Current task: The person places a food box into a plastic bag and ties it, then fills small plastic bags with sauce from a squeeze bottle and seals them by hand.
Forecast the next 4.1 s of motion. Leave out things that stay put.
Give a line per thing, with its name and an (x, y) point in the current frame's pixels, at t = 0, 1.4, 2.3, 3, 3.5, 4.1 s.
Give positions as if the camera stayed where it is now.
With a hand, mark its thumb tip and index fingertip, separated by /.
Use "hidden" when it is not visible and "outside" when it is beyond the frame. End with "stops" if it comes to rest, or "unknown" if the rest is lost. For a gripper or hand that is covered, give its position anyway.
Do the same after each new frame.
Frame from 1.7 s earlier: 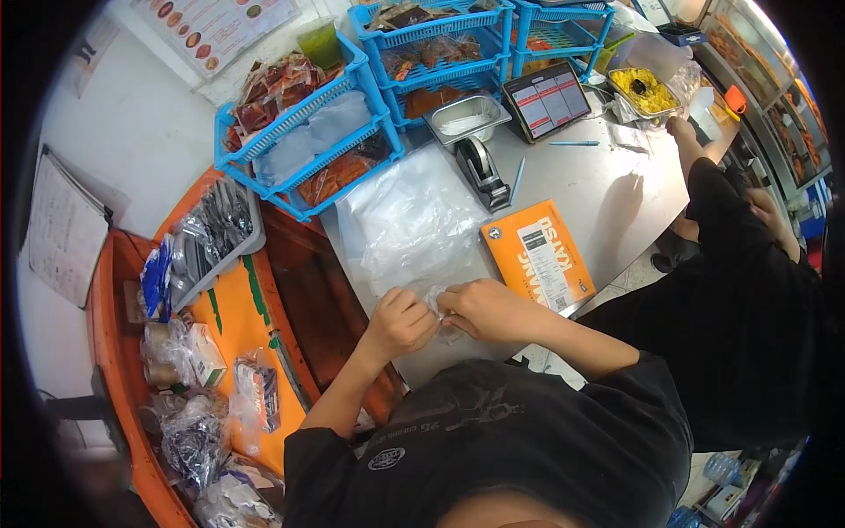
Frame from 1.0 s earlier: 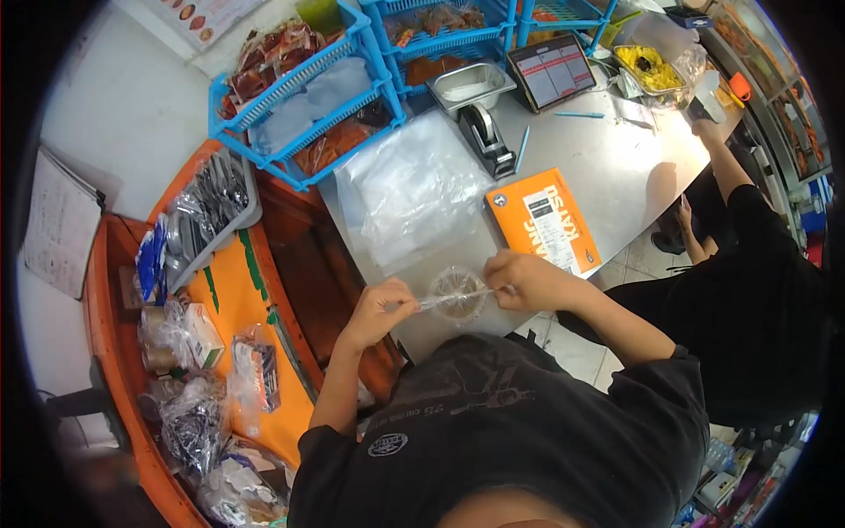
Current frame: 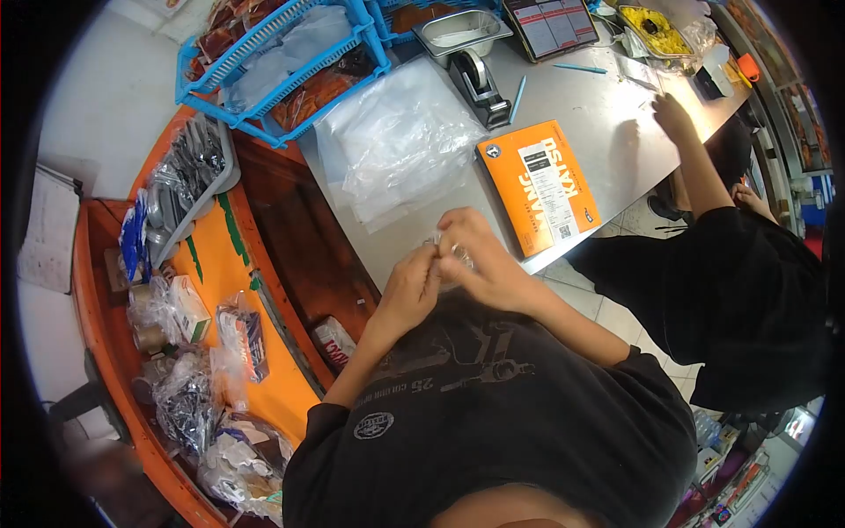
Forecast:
round sauce cup in small clear bag: (446, 256) (433, 275) (261, 405) (256, 414) (260, 419) (248, 399)
left hand: (444, 260)/(441, 258) (401, 273)/(401, 285) (252, 420)/(248, 413) (250, 411)/(248, 408) (243, 414)/(247, 413) (242, 395)/(240, 388)
right hand: (445, 264)/(446, 252) (464, 269)/(472, 271) (268, 373)/(258, 373) (238, 404)/(243, 406) (258, 415)/(253, 413) (238, 392)/(245, 396)

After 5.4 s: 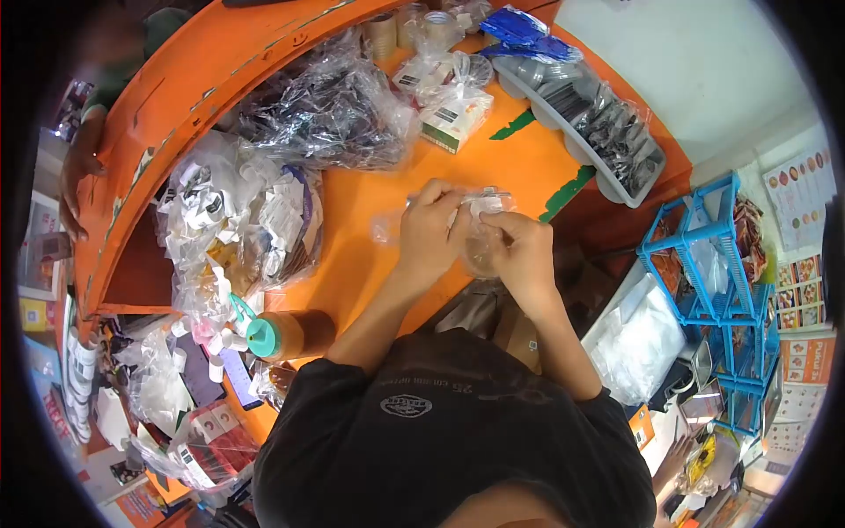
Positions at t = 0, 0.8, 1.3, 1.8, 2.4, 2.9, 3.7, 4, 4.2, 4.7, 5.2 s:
round sauce cup in small clear bag: (483, 252) (435, 272) (427, 279) (427, 284) (413, 292) (422, 297) (408, 284) (395, 285) (401, 294) (394, 300) (388, 306)
small food box in clear bag: (481, 209) (456, 229) (458, 233) (450, 242) (461, 264) (445, 246) (449, 261) (442, 267) (448, 269) (437, 255) (414, 260)
left hand: (467, 216)/(469, 203) (411, 258)/(409, 224) (462, 182)/(466, 191) (446, 221)/(452, 221) (437, 232)/(434, 227) (426, 278)/(422, 298) (433, 210)/(432, 220) (433, 233)/(420, 237) (430, 233)/(425, 231) (422, 290)/(409, 289) (408, 264)/(401, 275)
right hand: (491, 230)/(487, 220) (490, 168)/(485, 162) (477, 166)/(474, 123) (473, 234)/(467, 237) (434, 209)/(441, 207) (451, 154)/(462, 172) (440, 209)/(441, 210) (445, 248)/(445, 243) (439, 195)/(420, 201) (453, 207)/(458, 205) (519, 212)/(533, 227)

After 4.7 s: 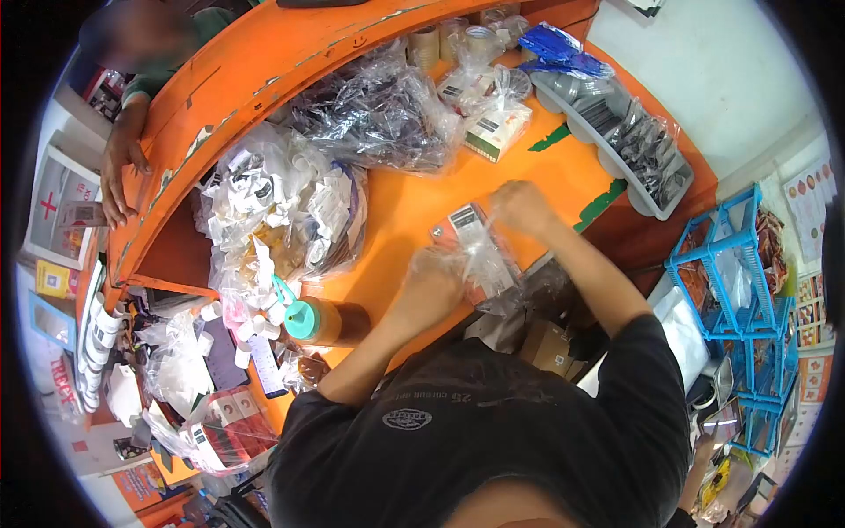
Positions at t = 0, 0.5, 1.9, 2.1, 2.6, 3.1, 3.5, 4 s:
small food box in clear bag: (478, 253) (459, 254) hidden (171, 86) (324, 157) hidden hidden hidden
large clear plastic carrier bag: hidden hidden hidden hidden hidden (650, 371) (658, 375) (702, 381)
left hand: (462, 285)/(450, 284) (452, 257)/(444, 268) (196, 8)/(189, 20) (202, 1)/(182, 29) (664, 378)/(672, 377) (689, 351)/(696, 349) (669, 367)/(674, 362) (659, 367)/(672, 355)
right hand: (495, 210)/(499, 208) (556, 216)/(569, 231) (655, 354)/(652, 363) (676, 374)/(675, 376) (674, 379)/(676, 375) (657, 375)/(658, 381) (676, 370)/(674, 371) (720, 386)/(721, 377)

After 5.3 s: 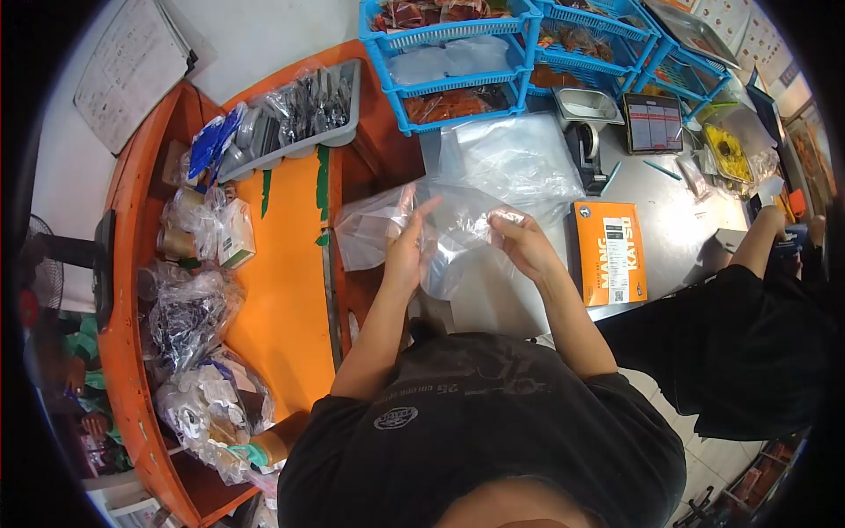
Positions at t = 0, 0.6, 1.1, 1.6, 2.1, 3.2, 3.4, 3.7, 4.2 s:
large clear plastic carrier bag: (429, 231) (464, 289) (502, 198) (517, 269) (559, 252) (523, 245) (512, 252) (524, 232) (525, 251)
left hand: (417, 211)/(412, 188) (481, 277)/(464, 280) (307, 224)/(309, 227) (337, 255)/(355, 243) (510, 241)/(512, 243) (493, 259)/(499, 231) (508, 95)/(500, 93) (437, 59)/(423, 52) (514, 264)/(510, 260)
right hand: (499, 211)/(486, 217) (461, 236)/(475, 267) (631, 201)/(631, 200) (609, 240)/(589, 278) (547, 234)/(551, 227) (551, 253)/(545, 230) (526, 273)/(518, 240) (598, 213)/(597, 197) (629, 288)/(637, 309)

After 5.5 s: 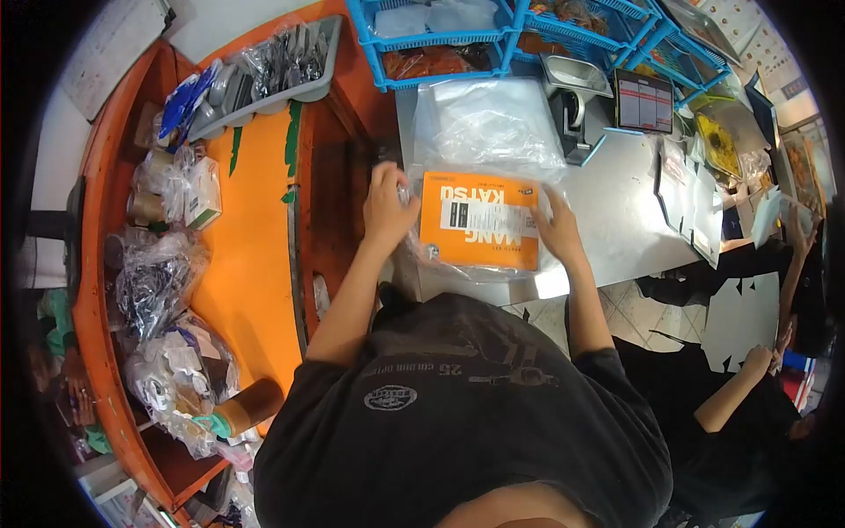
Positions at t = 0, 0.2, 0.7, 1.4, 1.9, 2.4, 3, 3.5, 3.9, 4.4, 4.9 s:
orange Mang Katsu box with label: (479, 220) (478, 220) (489, 215) (482, 219) (463, 242) (494, 215) (514, 244) (515, 217) (499, 232) (491, 229) (523, 166)
large clear plastic carrier bag: (478, 227) (477, 228) (489, 217) (491, 212) (517, 230) (521, 229) (479, 204) (473, 193) (501, 195) (481, 238) (482, 124)
left hand: (411, 205)/(405, 168) (422, 166)/(416, 160) (431, 159)/(421, 133) (388, 196)/(394, 181) (326, 176)/(365, 143) (501, 252)/(493, 161) (499, 258)/(532, 230) (486, 266)/(530, 239) (513, 259)/(526, 250) (515, 215)/(512, 203) (515, 126)/(506, 118)
right hand: (532, 209)/(543, 187) (503, 183)/(508, 165) (575, 187)/(583, 164) (613, 211)/(619, 198) (754, 198)/(759, 158) (556, 226)/(514, 211) (412, 126)/(406, 141) (419, 116)/(418, 125) (465, 102)/(466, 108) (597, 180)/(592, 184) (510, 208)/(532, 196)

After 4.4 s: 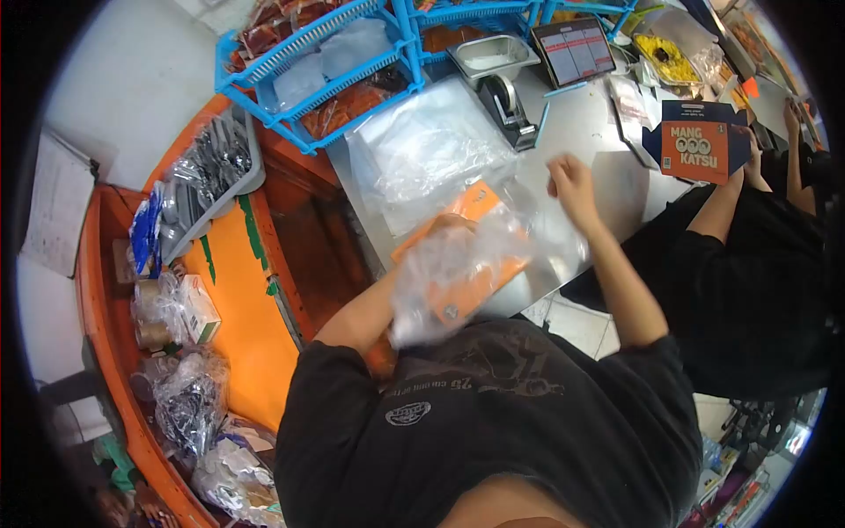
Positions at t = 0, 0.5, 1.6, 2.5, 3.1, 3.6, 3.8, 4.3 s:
orange Mang Katsu box with label: (462, 257) (464, 191) (454, 260) (437, 251) (435, 267) (452, 274) stops
large clear plastic carrier bag: (456, 271) (404, 167) (440, 277) (463, 292) (504, 267) (414, 268) (417, 268) (420, 272)
left hand: (480, 236)/(474, 222) (437, 159)/(427, 150) (445, 299)/(444, 291) (457, 293)/(451, 273) (471, 270)/(464, 260) (443, 266)/(449, 265) stops
right hand: (551, 164)/(548, 169) (469, 236)/(489, 211) (480, 52)/(483, 50) (462, 261)/(457, 257) (465, 280)/(460, 275) (454, 292)/(446, 282) (456, 289)/(448, 282) (449, 276)/(451, 283)

